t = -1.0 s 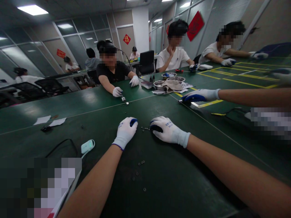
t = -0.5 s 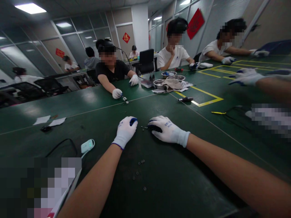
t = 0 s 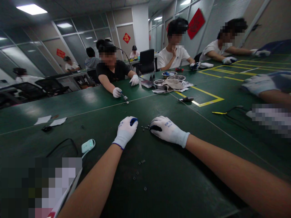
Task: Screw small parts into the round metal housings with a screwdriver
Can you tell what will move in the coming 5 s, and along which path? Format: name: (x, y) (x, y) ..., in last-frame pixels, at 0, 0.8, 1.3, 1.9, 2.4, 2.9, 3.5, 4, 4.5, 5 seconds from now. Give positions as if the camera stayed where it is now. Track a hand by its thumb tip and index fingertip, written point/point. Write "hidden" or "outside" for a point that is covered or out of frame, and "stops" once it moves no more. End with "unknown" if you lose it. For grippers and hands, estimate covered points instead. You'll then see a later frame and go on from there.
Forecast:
left hand: (136, 121)/(136, 119) (136, 121)/(136, 119) (136, 122)/(136, 120) (135, 121)/(136, 118) (134, 118)/(135, 115) (138, 120)/(139, 116) (144, 124)/(143, 117) (130, 106)/(119, 102) (135, 103)/(132, 100) (134, 109)/(134, 106)
right hand: (150, 131)/(149, 129) (152, 130)/(152, 129) (184, 117)/(183, 117) (213, 107)/(215, 107) (196, 111)/(195, 105) (154, 124)/(151, 116) (149, 120)/(147, 119) (190, 116)/(190, 116) (198, 109)/(196, 108) (202, 107)/(201, 105)

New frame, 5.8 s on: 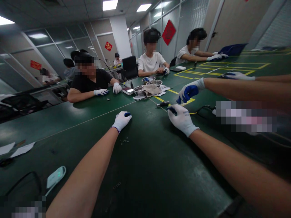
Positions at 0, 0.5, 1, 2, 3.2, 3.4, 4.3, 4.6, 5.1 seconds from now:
black-handled metal driver tool: (163, 104) (163, 104) (160, 106) (151, 110) (175, 100) (179, 101) (180, 104) (178, 103) hidden
left hand: (130, 116)/(129, 113) (169, 113)/(169, 113) (178, 99)/(178, 94) (148, 113)/(149, 111) (114, 113)/(113, 114) (112, 112)/(110, 111) stops
right hand: (168, 110)/(166, 111) (186, 103)/(178, 103) (189, 105)/(185, 101) (153, 107)/(152, 105) (172, 103)/(173, 94) (175, 102)/(178, 97) (182, 105)/(183, 102) (173, 104)/(175, 101) (166, 111)/(166, 112)

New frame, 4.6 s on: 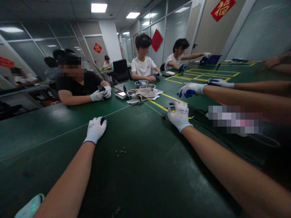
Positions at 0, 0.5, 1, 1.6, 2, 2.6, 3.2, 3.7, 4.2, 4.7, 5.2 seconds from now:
black-handled metal driver tool: (173, 107) hidden hidden (185, 102) stops
round metal housing: hidden hidden hidden hidden hidden hidden (98, 119) (90, 130) (104, 136) (112, 131) (114, 130)
small gray metal insert: (163, 117) (162, 115) (169, 114) (177, 112) (182, 110) stops
left hand: (105, 121)/(102, 118) (104, 120)/(103, 117) (104, 120)/(103, 117) (104, 120)/(103, 118) (104, 119)/(104, 120) (104, 120)/(101, 123) (98, 119)/(100, 119) (89, 126)/(89, 126) (95, 130)/(104, 132) (109, 127)/(110, 127) (115, 127)/(111, 124)
right hand: (169, 108)/(170, 105) (162, 116)/(162, 116) (176, 111)/(174, 110) (173, 111)/(176, 109) (147, 123)/(148, 119) (147, 121)/(150, 120) (147, 121)/(149, 120) (135, 128)/(134, 124) (111, 150)/(107, 140) (119, 127)/(116, 125) (118, 127)/(121, 122)

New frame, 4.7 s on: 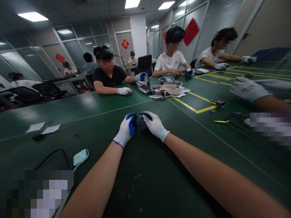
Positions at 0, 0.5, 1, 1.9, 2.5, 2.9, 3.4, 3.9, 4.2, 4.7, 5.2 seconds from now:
right hand: (142, 116)/(139, 114) (140, 116)/(143, 112) (139, 116)/(137, 112) (138, 116)/(139, 113) (137, 114)/(137, 113) stops

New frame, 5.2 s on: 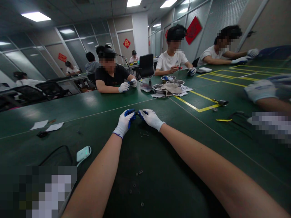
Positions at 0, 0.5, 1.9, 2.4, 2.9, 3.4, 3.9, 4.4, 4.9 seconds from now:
right hand: (137, 112)/(140, 117) (138, 112)/(139, 112) (139, 112)/(140, 115) (139, 111)/(139, 113) (140, 116)/(136, 112) (139, 118)/(137, 115) (139, 118)/(138, 115) (139, 117)/(136, 116) (137, 115)/(136, 113)

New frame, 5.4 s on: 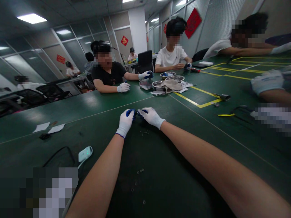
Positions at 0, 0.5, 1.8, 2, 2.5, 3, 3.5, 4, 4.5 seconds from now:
round metal housing: (135, 113) (136, 113) (125, 99) (125, 99) hidden hidden hidden hidden hidden
left hand: (134, 111)/(135, 110) (135, 111)/(135, 111) (125, 104)/(123, 101) (125, 108)/(125, 107) (125, 121)/(127, 122) (129, 122)/(129, 122) (130, 122)/(129, 123) (130, 123)/(130, 123) (139, 126)/(140, 123)
right hand: (136, 112)/(140, 116) (137, 113)/(138, 113) (140, 109)/(141, 113) (140, 111)/(141, 115) (145, 113)/(145, 116) (145, 114)/(145, 117) (144, 115)/(145, 119) (145, 116)/(144, 119) (143, 118)/(142, 121)

